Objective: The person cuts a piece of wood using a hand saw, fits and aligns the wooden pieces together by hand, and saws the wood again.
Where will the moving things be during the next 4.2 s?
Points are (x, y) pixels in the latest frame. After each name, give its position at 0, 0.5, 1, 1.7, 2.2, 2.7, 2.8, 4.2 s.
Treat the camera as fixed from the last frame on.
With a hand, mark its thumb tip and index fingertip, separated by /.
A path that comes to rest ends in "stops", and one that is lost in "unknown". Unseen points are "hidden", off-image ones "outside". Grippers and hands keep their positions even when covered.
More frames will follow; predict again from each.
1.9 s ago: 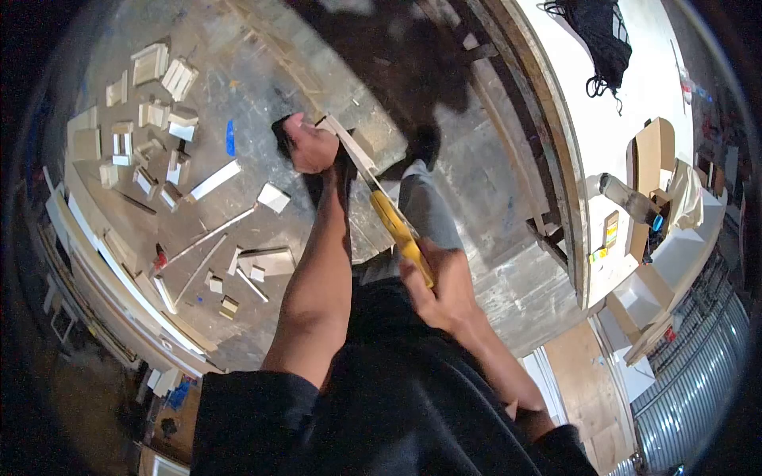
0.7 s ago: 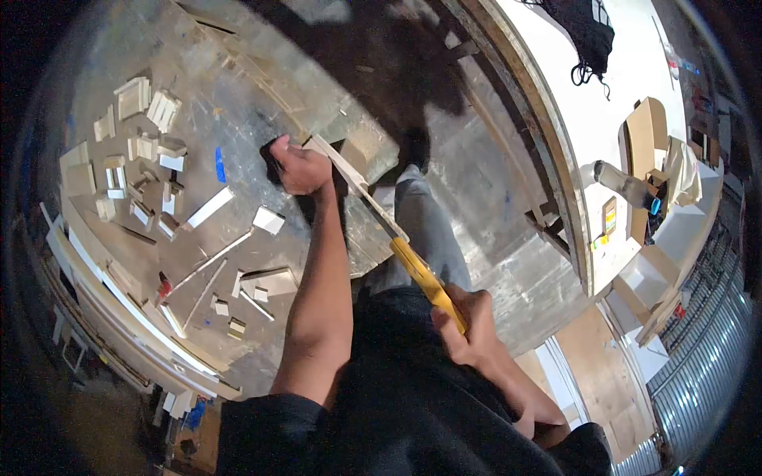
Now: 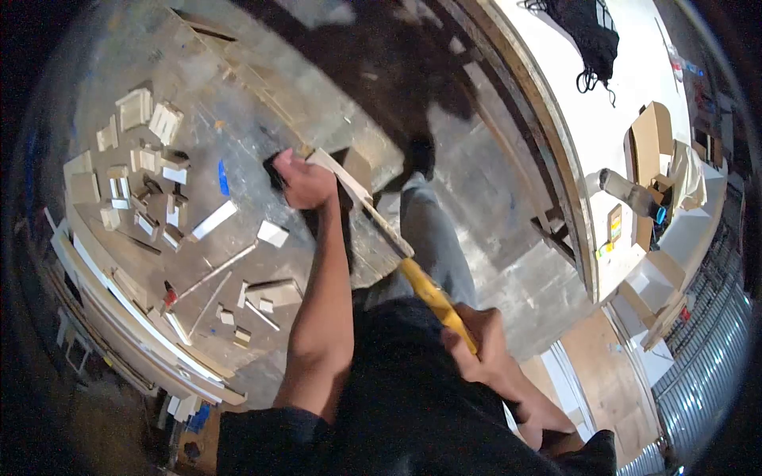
yellow-handled hand saw: (402, 259) (373, 233) (409, 271) (408, 266) (375, 227) (355, 229) (347, 228) (345, 275)
pale wooden block: (332, 170) (330, 171) (330, 171) (333, 173) (336, 172) (327, 169) (322, 170) (325, 194)
left hand: (291, 162)/(288, 154) (291, 159)/(286, 152) (293, 166)/(288, 157) (293, 165)/(290, 157) (293, 161)/(290, 153) (301, 163)/(289, 154) (304, 160)/(287, 156) (308, 188)/(306, 193)
right hand: (447, 332)/(442, 320) (418, 306)/(420, 293) (455, 343)/(447, 338) (449, 338)/(446, 333) (408, 290)/(416, 286) (366, 271)/(401, 272) (321, 242)/(384, 251) (374, 339)/(380, 321)

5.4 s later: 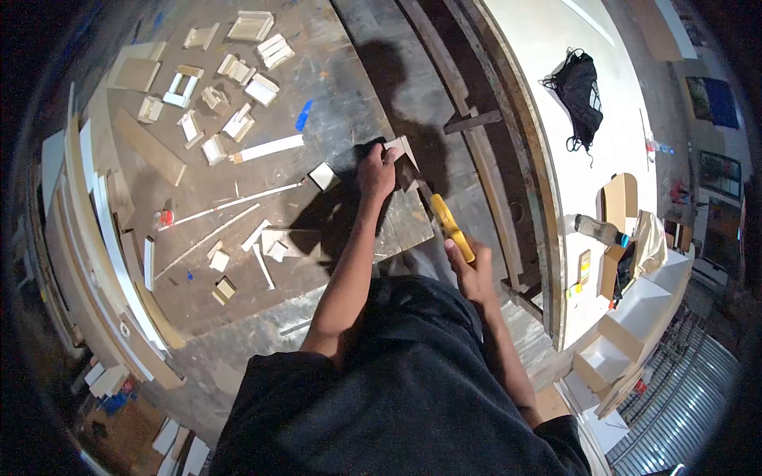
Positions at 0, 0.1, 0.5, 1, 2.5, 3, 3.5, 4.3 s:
yellow-handled hand saw: (435, 201) (435, 197) (436, 183) (442, 174) (468, 200) (465, 192) (454, 189) (466, 193)
left hand: (392, 148)/(383, 153) (389, 148)/(383, 150) (385, 128)/(382, 125) (385, 129)/(385, 120) (380, 133)/(380, 126) (383, 131)/(384, 124) (384, 125)/(384, 120) (384, 132)/(385, 126)
right hand: (448, 240)/(450, 250) (447, 233)/(447, 242) (447, 215)/(452, 230) (454, 209)/(458, 209) (491, 232)/(484, 249) (491, 228)/(483, 241) (474, 225)/(468, 231) (487, 228)/(484, 244)

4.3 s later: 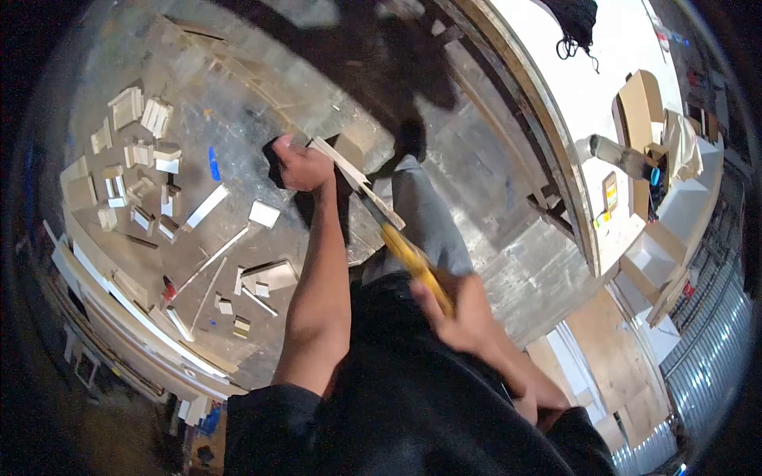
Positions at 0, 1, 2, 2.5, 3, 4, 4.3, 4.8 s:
yellow-handled hand saw: (387, 230) (386, 224) (371, 221) (382, 225) (393, 238) (356, 156) (351, 159) (346, 156)
right hand: (415, 287)/(427, 288) (412, 284)/(422, 284) (382, 274)/(399, 279) (407, 279)/(415, 282) (420, 294)/(424, 295) (349, 173)/(360, 173) (344, 175)/(364, 175) (340, 170)/(363, 172)

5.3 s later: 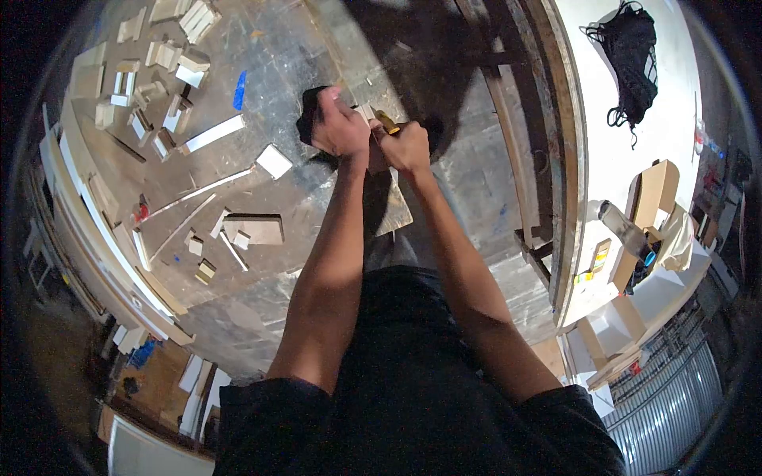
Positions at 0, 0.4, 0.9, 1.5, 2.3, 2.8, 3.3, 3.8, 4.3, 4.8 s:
yellow-handled hand saw: (385, 121) (387, 124) (389, 130) (445, 147) (408, 130) (393, 141) (396, 142) (388, 128) (444, 140) (387, 146)
left hand: (338, 100)/(336, 88) (335, 100)/(334, 88) (335, 101)/(335, 90) (332, 103)/(332, 91) (329, 102)/(325, 92) (332, 101)/(329, 89) (332, 103)/(330, 92) (333, 101)/(330, 91) (330, 104)/(324, 90) (331, 103)/(317, 93)
right hand: (372, 125)/(399, 143) (374, 126)/(398, 144) (376, 137)/(395, 148) (455, 179)/(445, 196) (392, 146)/(406, 155) (383, 143)/(404, 155) (380, 140)/(388, 160) (376, 141)/(388, 144) (454, 168)/(447, 187) (404, 193)/(405, 203)

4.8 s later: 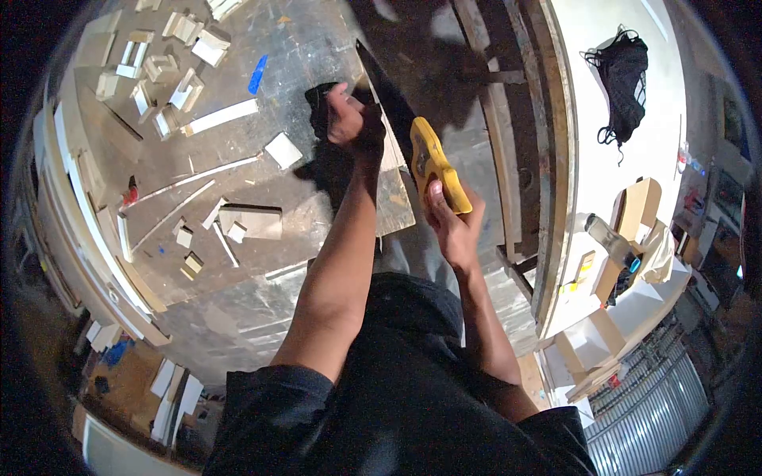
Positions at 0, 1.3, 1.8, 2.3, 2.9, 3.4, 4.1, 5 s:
yellow-handled hand saw: (417, 137) (423, 183) (430, 199) (435, 207) (441, 213) (511, 237) (404, 134) (446, 129)
right hand: (432, 182)/(428, 194) (434, 243)/(433, 245) (435, 257)/(436, 260) (442, 266)/(441, 274) (446, 277)/(444, 280) (485, 296)/(488, 297) (398, 147)/(400, 154) (441, 146)/(443, 165)

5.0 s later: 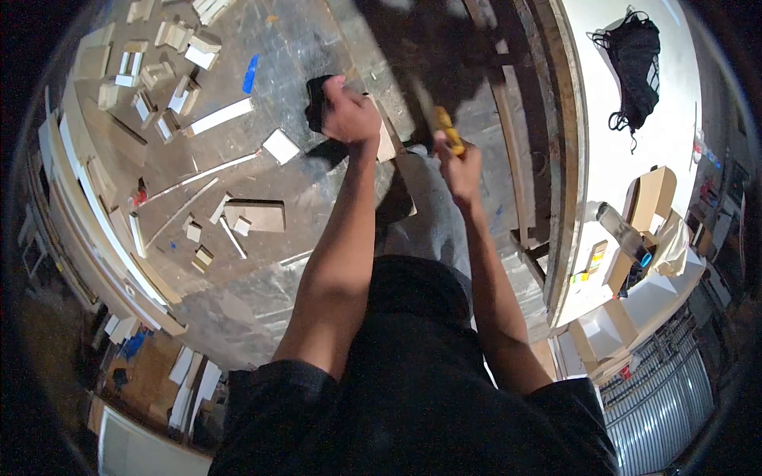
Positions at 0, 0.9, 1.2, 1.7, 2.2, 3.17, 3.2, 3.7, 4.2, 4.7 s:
yellow-handled hand saw: (442, 118) (396, 149) (400, 147) (418, 186) (405, 183) (433, 198) (439, 193) (492, 168) (459, 176) (326, 214)
pale wooden block: (382, 133) (376, 123) (377, 118) (382, 119) (378, 121) (373, 128) (372, 131) (354, 151) (312, 232) (253, 292)
left hand: (342, 89)/(340, 79) (343, 94)/(336, 82) (349, 90)/(343, 77) (347, 90)/(346, 78) (350, 91)/(349, 79) (345, 93)/(341, 84) (346, 93)/(343, 83) (352, 152)/(330, 154) (290, 254)/(320, 232) (246, 315)/(261, 282)
right hand: (437, 136)/(440, 155) (403, 190)/(413, 191) (424, 181)/(432, 197) (428, 232)/(442, 255) (411, 240)/(422, 248) (444, 237)/(437, 254) (452, 229)/(443, 247) (494, 191)/(491, 212) (456, 230)/(461, 246) (345, 278)/(361, 276)

